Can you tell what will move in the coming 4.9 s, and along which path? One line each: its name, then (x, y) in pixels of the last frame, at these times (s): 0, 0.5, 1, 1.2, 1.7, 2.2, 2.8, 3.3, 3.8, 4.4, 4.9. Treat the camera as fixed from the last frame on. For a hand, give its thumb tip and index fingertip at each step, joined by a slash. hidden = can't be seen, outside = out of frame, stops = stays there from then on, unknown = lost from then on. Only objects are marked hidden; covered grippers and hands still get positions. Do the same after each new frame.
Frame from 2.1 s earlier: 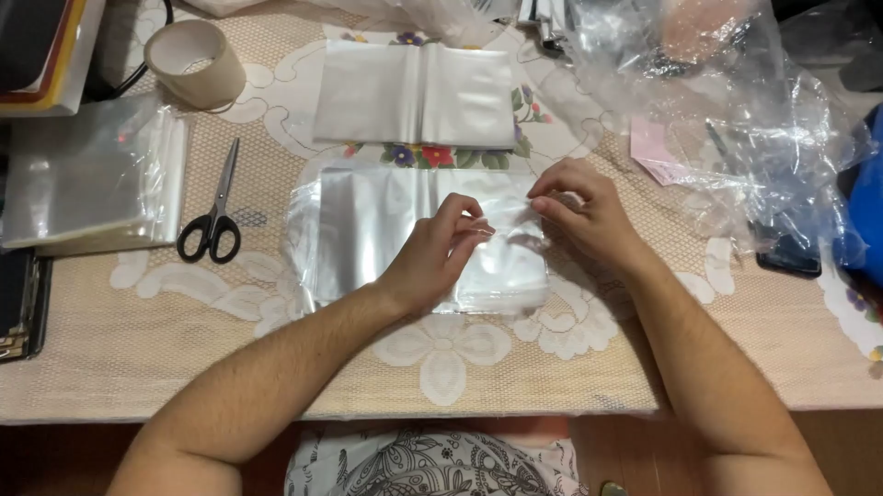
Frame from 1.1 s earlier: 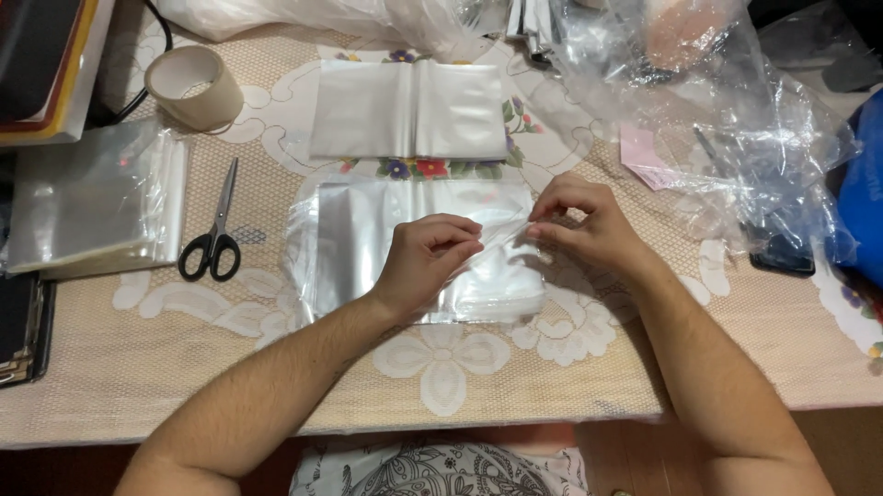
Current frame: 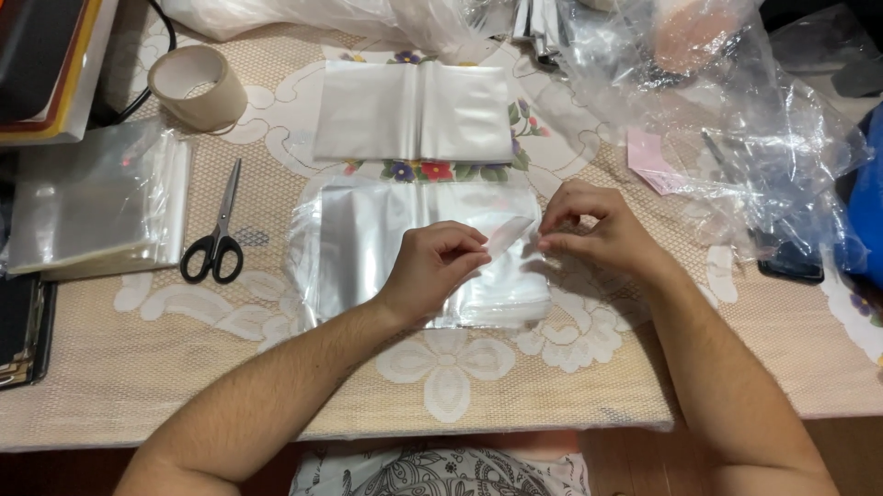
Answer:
left hand: (487, 260)/(490, 253) (478, 247)/(492, 197) (492, 266)/(495, 257) (491, 270)/(491, 259) (486, 238)/(477, 242) (469, 243)/(477, 191) (494, 263)/(492, 254) (481, 248)/(496, 234) (488, 267)/(487, 258) (493, 254)/(499, 245) (489, 261)/(484, 254)
right hand: (533, 246)/(539, 233) (519, 265)/(515, 255) (520, 229)/(520, 242) (516, 255)/(514, 233) (522, 240)/(526, 235) (526, 229)/(526, 226) (521, 229)/(525, 224) (527, 277)/(524, 263) (533, 241)/(536, 230) (520, 266)/(520, 263) (538, 268)/(537, 250)

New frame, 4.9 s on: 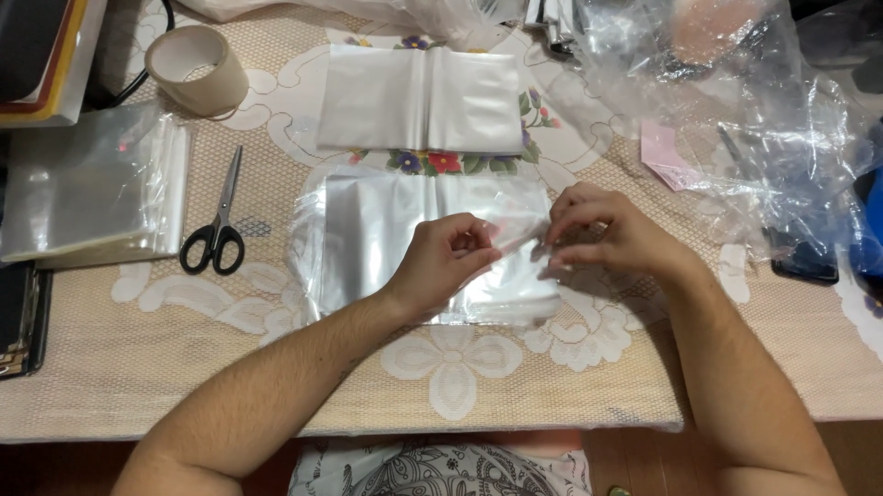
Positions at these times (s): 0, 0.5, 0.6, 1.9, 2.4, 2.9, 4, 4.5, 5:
bunch of clear plastic sleeves: (430, 242) (431, 242) (430, 244) (433, 245) (432, 244) (437, 243) (439, 243) (438, 243) (448, 235)
left hand: (497, 258)/(492, 250) (505, 264)/(509, 256) (508, 281)/(505, 260) (503, 261)/(510, 248) (501, 259)/(501, 256) (496, 264)/(499, 260) (508, 271)/(510, 254) (498, 264)/(504, 263) (503, 229)/(470, 132)
right hand: (547, 266)/(546, 247) (530, 253)/(530, 250) (527, 241)/(528, 246) (527, 257)/(525, 254) (426, 268)/(399, 221) unknown

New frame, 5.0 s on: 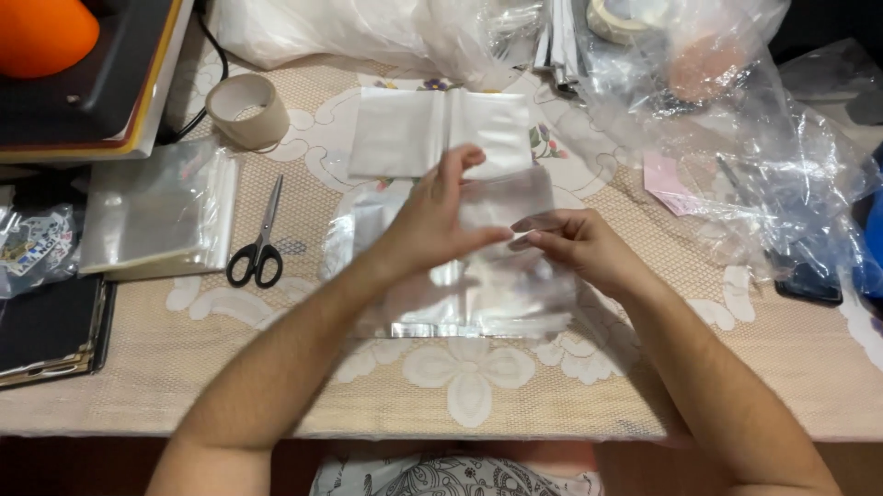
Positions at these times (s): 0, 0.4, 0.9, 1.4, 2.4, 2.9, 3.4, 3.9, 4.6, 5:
bunch of clear plastic sleeves: (462, 248) (452, 151) (446, 129) (445, 130) stops
left hand: (511, 244)/(481, 160) (372, 171)/(383, 150) (381, 115)/(368, 85) (383, 116)/(355, 76) (525, 303)/(529, 262) (494, 259)/(488, 246) (522, 290)/(515, 273) (496, 262)/(505, 214) (510, 277)/(508, 270) (514, 277)/(504, 268)
right hand: (525, 238)/(515, 226) (533, 138)/(526, 132) (508, 117)/(507, 115) (513, 130)/(532, 106) (535, 268)/(537, 269) (556, 303)/(545, 273) (542, 249)/(544, 260) (549, 304)/(540, 280) (537, 282)/(534, 242) (538, 267)/(541, 239)

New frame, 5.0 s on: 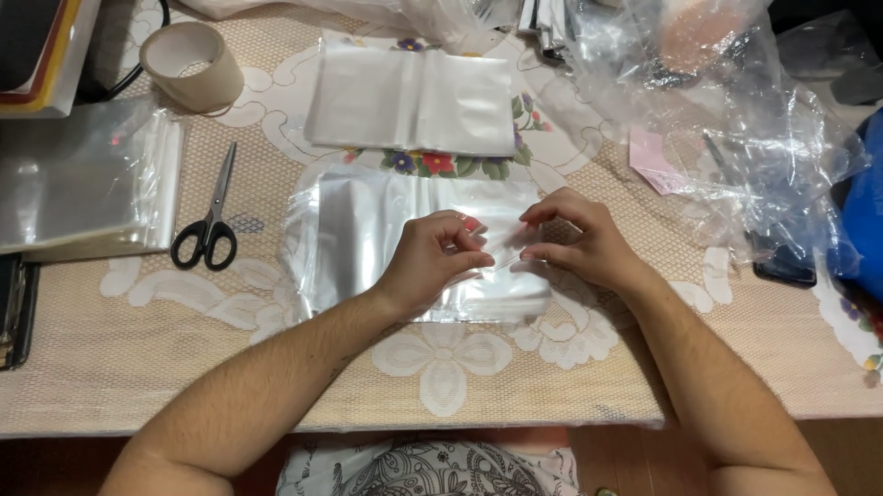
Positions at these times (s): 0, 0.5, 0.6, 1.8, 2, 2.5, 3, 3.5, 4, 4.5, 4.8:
left hand: (495, 263)/(484, 253) (482, 238)/(494, 219) (492, 249)/(497, 239) (502, 269)/(500, 256) (493, 260)/(497, 255) (498, 249)/(484, 250) (474, 231)/(468, 198) (493, 256)/(498, 246) (469, 234)/(479, 184) (502, 265)/(502, 252) (497, 264)/(495, 258)
right hand: (521, 252)/(524, 221) (521, 238)/(523, 235) (521, 235)/(521, 233) (520, 247)/(519, 249) (524, 234)/(520, 243) (522, 239)/(527, 230) (525, 235)/(530, 234) (524, 224)/(525, 224) (537, 296)/(524, 266) (522, 240)/(518, 242) (529, 238)/(531, 225)

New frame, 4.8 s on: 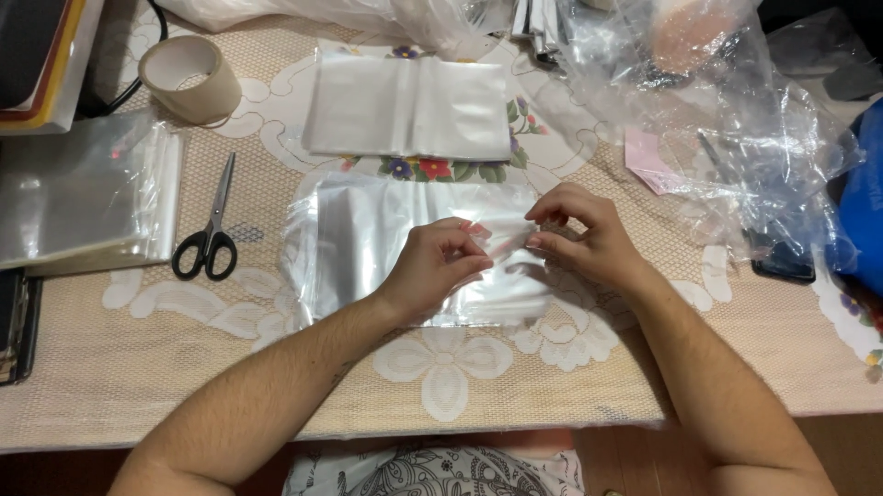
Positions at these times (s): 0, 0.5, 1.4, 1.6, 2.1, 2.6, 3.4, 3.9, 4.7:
left hand: (495, 266)/(492, 261) (480, 244)/(499, 226) (473, 243)/(484, 195) (487, 251)/(502, 242) (496, 269)/(498, 260) (497, 260)/(484, 255) (497, 268)/(502, 255) (491, 258)/(492, 258) (483, 249)/(449, 157)
right hand: (526, 240)/(528, 227) (519, 276)/(517, 268) (531, 296)/(519, 268) (519, 275)/(517, 267) (524, 244)/(520, 245) (522, 264)/(520, 227) (515, 252)/(520, 231) (550, 202)/(541, 244) (516, 221)/(507, 212)

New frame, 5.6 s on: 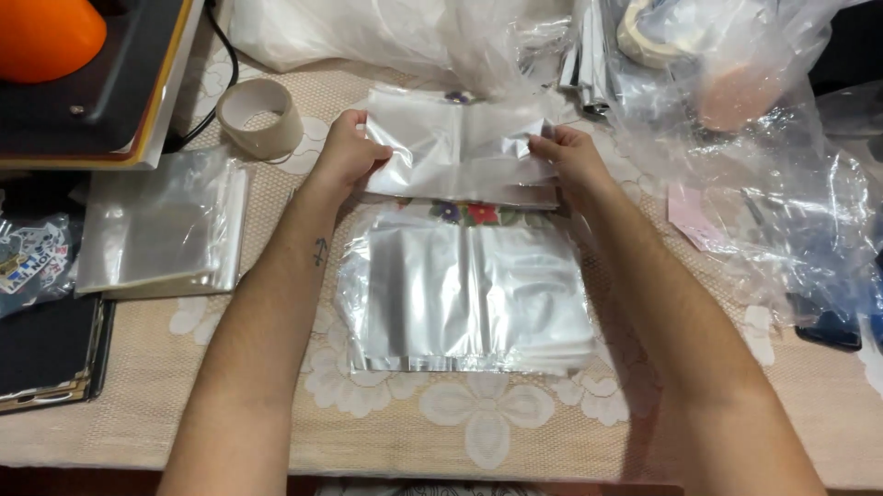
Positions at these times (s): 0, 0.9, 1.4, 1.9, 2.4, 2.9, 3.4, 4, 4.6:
large crumpled clear plastic bag: (777, 214) (777, 214) (777, 214) (777, 214) (777, 214) (768, 200) (852, 205) (775, 233) (660, 228)
left hand: (390, 149)/(371, 118) (472, 117)/(462, 106) (487, 114)/(470, 109) (495, 110)/(480, 94) (495, 276)/(502, 233) (478, 304)/(496, 262) (572, 308)/(590, 269) (674, 288)/(687, 224) (442, 206)/(442, 211)
right hand: (530, 139)/(530, 136) (454, 194)/(459, 181) (459, 194)/(470, 183) (471, 202)/(471, 177) (638, 314)/(644, 297) (818, 297)/(858, 261) outside (710, 227)/(689, 231) (626, 216)/(655, 170)

